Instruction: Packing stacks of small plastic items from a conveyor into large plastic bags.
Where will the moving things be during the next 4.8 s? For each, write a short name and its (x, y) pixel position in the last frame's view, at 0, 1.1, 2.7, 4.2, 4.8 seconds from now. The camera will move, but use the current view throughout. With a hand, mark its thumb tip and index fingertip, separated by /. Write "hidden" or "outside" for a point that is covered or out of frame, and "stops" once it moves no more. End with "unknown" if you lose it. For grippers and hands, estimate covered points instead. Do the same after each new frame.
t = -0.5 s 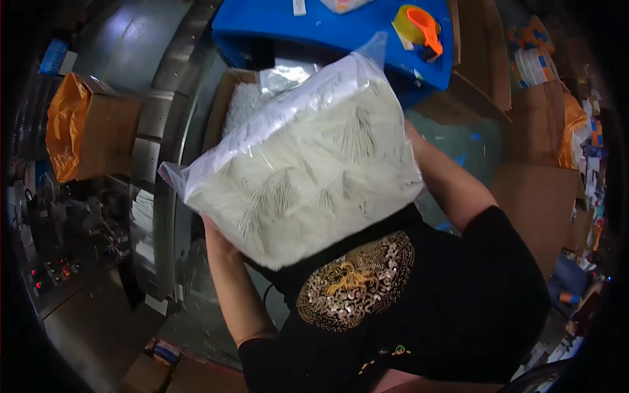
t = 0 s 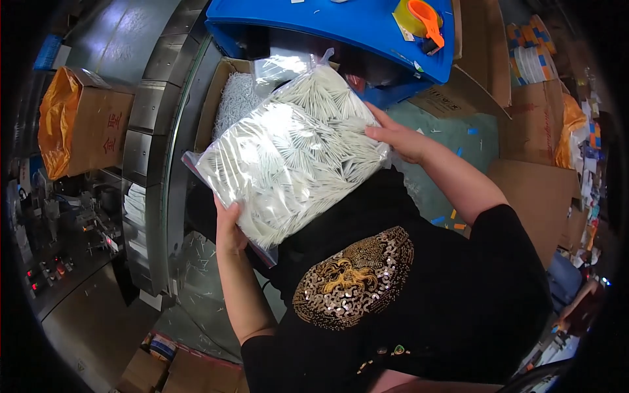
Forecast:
large clear zip bag of white plastic picks: (290, 157) (293, 151) (267, 156) (119, 169) (139, 342)
left hand: (232, 203)/(229, 176) (249, 199)/(233, 172) (231, 218)/(233, 201) unknown
right hand: (365, 124)/(360, 100) (387, 154)/(391, 143) (356, 126)/(340, 100) unknown

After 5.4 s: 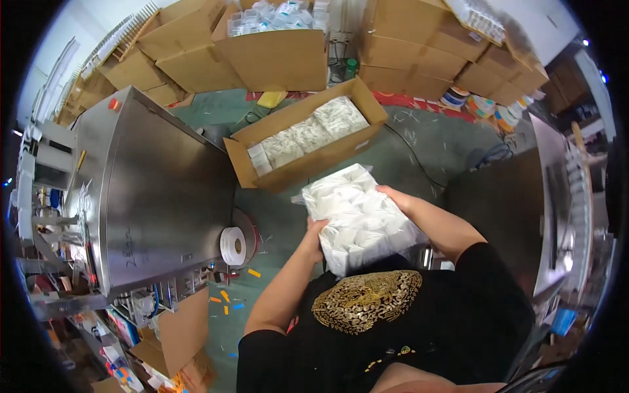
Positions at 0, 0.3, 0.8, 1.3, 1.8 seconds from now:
large clear zip bag of white plastic picks: (356, 218) (322, 165) (306, 134) stops
left hand: (329, 220)/(330, 212) (292, 149)/(295, 152) (301, 152)/(296, 161) outside outside
right hand: (377, 185)/(361, 197) (338, 123)/(334, 136) (396, 162)/(401, 159) (376, 206)/(384, 206) (444, 227)/(449, 227)

